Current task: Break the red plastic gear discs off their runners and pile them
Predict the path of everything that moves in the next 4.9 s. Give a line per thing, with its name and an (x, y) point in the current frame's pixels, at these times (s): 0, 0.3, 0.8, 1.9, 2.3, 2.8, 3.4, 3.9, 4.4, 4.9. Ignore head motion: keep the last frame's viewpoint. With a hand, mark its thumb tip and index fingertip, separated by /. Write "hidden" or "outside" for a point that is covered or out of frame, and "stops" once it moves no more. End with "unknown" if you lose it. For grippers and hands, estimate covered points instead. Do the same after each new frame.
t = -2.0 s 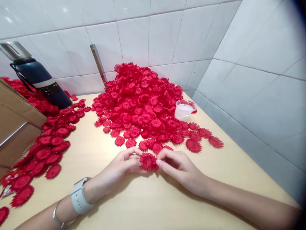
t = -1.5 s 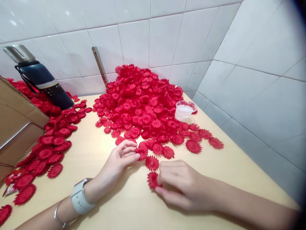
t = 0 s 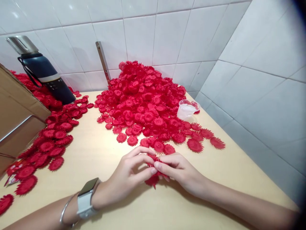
stack of red gear discs: (152, 180) (152, 180) (152, 180) (148, 179) (152, 159) (152, 161) (152, 162) (169, 152) (157, 164) (164, 164)
thin stack of red gear discs: (154, 164) (152, 160) (169, 149) hidden hidden hidden hidden hidden hidden hidden
left hand: (156, 168)/(159, 172) (149, 160)/(154, 169) (136, 145)/(138, 152) (141, 148)/(145, 150) (148, 162)/(151, 163) (146, 162)/(149, 167) (147, 160)/(150, 166) (135, 148)/(134, 156) (152, 164)/(155, 164) (144, 154)/(146, 160)
right hand: (154, 164)/(164, 182) (155, 162)/(160, 178) (168, 146)/(175, 161) (151, 190)/(153, 183) (154, 161)/(153, 167) (155, 161)/(161, 176) (151, 161)/(164, 177) (162, 148)/(174, 164) (154, 162)/(163, 175) (158, 157)/(171, 173)

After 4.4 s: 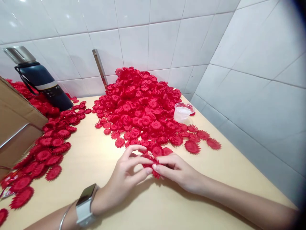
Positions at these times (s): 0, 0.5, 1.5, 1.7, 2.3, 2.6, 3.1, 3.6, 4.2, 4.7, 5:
stack of red gear discs: (156, 169) (162, 168) (153, 163) (159, 152) hidden hidden hidden hidden hidden hidden hidden
thick stack of red gear discs: hidden hidden hidden hidden hidden hidden hidden hidden (154, 167) (163, 153) (168, 141)
left hand: (151, 169)/(154, 168) (143, 159)/(145, 165) (144, 160)/(147, 158) (136, 151)/(139, 145) (93, 117)/(95, 115) (75, 117)/(74, 113) (77, 121)/(76, 117) unknown
right hand: (153, 166)/(162, 180) (156, 161)/(170, 177) (155, 158)/(170, 175) (159, 148)/(160, 156) (165, 152)/(158, 148) (163, 157)/(157, 154) (161, 160)/(156, 161) (161, 160)/(156, 161) (159, 156)/(150, 161) (162, 149)/(156, 145) (167, 137)/(162, 135)

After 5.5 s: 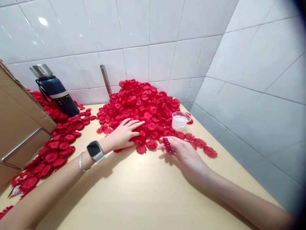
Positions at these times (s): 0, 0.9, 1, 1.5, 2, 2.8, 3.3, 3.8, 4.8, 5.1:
thick stack of red gear discs: (167, 145) (167, 147) (162, 150) (143, 160) (146, 158) (144, 154) (150, 156) (147, 157) (154, 150) (151, 153)
left hand: (136, 141)/(141, 138) (155, 151)/(158, 151) (152, 151)/(157, 155) (144, 160)/(145, 165) (143, 158)/(147, 168) (144, 161)/(144, 163) (141, 158)/(145, 157) (145, 163)/(148, 163) (134, 150)/(143, 154) (136, 152)/(145, 157)
right hand: (168, 137)/(161, 145) (167, 140)/(161, 146) (161, 147)/(156, 144) (144, 164)/(138, 153) (149, 161)/(141, 158) (144, 163)/(142, 151) (150, 158)/(149, 167) (144, 169)/(142, 151) (153, 151)/(146, 146) (150, 157)/(144, 149)

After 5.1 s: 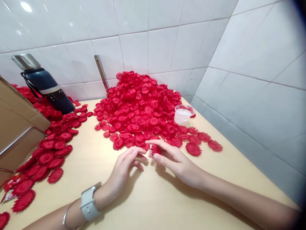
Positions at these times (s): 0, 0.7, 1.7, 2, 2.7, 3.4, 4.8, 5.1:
thick stack of red gear discs: (155, 151) (151, 159) (163, 149) (166, 150) (161, 150) (155, 152) (153, 158) (151, 159)
left hand: (138, 150)/(148, 155) (148, 160)/(153, 166) (141, 152)/(147, 154) (140, 151)/(147, 155) (140, 151)/(146, 155) (142, 152)/(149, 157) (148, 160)/(152, 170) (148, 161)/(151, 173)
right hand: (154, 155)/(147, 146) (151, 165)/(143, 158) (161, 140)/(154, 148) (161, 140)/(160, 149) (160, 136)/(156, 147) (154, 149)/(148, 152) (151, 165)/(152, 144) (149, 168)/(148, 146)

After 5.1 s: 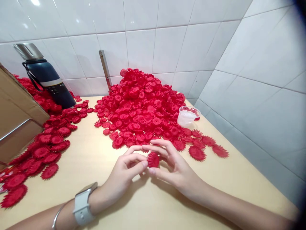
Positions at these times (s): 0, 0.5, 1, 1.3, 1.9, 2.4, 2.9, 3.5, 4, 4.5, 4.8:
thick stack of red gear discs: (153, 160) (151, 158) (149, 159) (159, 154) (151, 159) (152, 156) (156, 155) (154, 160) (161, 152) (161, 155) (154, 161)
left hand: (149, 161)/(152, 175) (148, 159)/(149, 173) (148, 160)/(151, 171) (143, 154)/(146, 163) (149, 160)/(152, 169) (149, 161)/(152, 164) (145, 157)/(150, 164) (151, 163)/(155, 168) (147, 156)/(151, 158) (147, 157)/(151, 170) (151, 163)/(156, 167)
right hand: (150, 169)/(150, 145) (151, 166)/(153, 149) (150, 163)/(147, 150) (156, 150)/(149, 148) (151, 167)/(150, 146) (152, 161)/(147, 148) (154, 156)/(146, 151) (149, 167)/(144, 152) (158, 154)/(152, 142) (156, 158)/(149, 149) (152, 169)/(150, 145)

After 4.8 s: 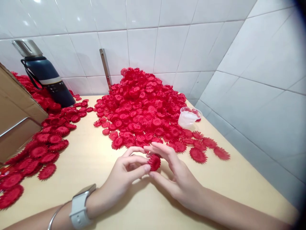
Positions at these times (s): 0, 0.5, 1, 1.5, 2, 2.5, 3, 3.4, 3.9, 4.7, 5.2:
thick stack of red gear discs: (154, 163) (156, 155) (152, 158) (155, 163) (156, 161) (163, 150) (156, 162) (149, 161) (150, 160) (157, 159) (164, 163)
left hand: (151, 166)/(156, 169) (149, 161)/(153, 164) (149, 162)/(153, 170) (152, 165)/(154, 183) (148, 161)/(158, 183) (136, 149)/(144, 151) (149, 165)/(153, 166) (149, 164)/(152, 170) (148, 162)/(151, 171) (143, 156)/(148, 161) (142, 156)/(148, 160)
right hand: (152, 171)/(151, 147) (157, 162)/(150, 146) (154, 165)/(145, 150) (155, 167)/(145, 151) (154, 167)/(154, 142) (161, 151)/(151, 147) (154, 170)/(151, 150) (154, 168)/(149, 155) (153, 167)/(149, 153) (156, 162)/(148, 148) (162, 151)/(157, 154)

